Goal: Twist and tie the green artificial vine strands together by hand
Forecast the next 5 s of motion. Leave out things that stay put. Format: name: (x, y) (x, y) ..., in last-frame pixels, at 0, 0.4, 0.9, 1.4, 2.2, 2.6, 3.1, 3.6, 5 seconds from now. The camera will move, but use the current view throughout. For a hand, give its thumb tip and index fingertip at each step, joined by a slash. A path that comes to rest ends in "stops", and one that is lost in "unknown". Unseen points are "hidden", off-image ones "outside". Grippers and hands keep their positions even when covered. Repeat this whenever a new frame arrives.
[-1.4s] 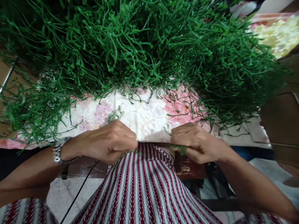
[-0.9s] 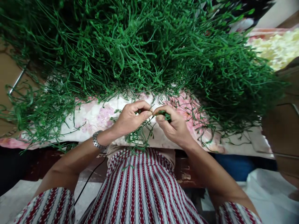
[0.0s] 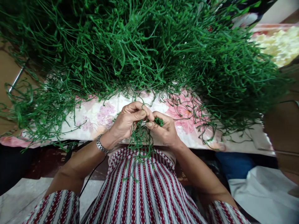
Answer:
small bunch of green vine strands: (144, 134) (147, 128) (148, 131) (148, 132) (151, 128) (152, 126) (153, 128) (155, 129) (158, 159)
left hand: (149, 113)/(145, 114) (146, 102)/(139, 107) (143, 104)/(140, 108) (151, 106)/(149, 107) (145, 118)/(146, 121) (146, 117)/(149, 120) (146, 120)/(149, 124) (147, 119)/(150, 122) (144, 161)/(141, 167)
right hand: (147, 123)/(150, 124) (162, 116)/(160, 117) (201, 97)/(197, 99) (151, 121)/(148, 120) (160, 118)/(156, 114) (151, 115)/(148, 112) (162, 120)/(155, 119) (157, 123)/(155, 122) (169, 168)/(172, 168)

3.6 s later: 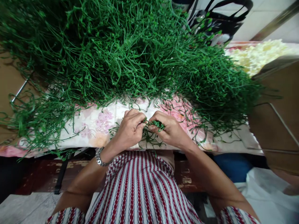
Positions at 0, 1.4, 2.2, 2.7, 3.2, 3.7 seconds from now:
small bunch of green vine strands: (149, 132) (153, 160) (153, 145) (152, 153) (152, 134) (136, 127)
left hand: (142, 123)/(145, 125) (140, 162)/(138, 166) (146, 138)/(145, 143) (135, 145)/(135, 154) (146, 131)/(147, 138) (145, 110)/(146, 114)
right hand: (152, 126)/(150, 125) (164, 167)/(166, 167) (159, 146)/(153, 146) (162, 150)/(163, 157) (164, 132)/(164, 135) (185, 110)/(183, 110)

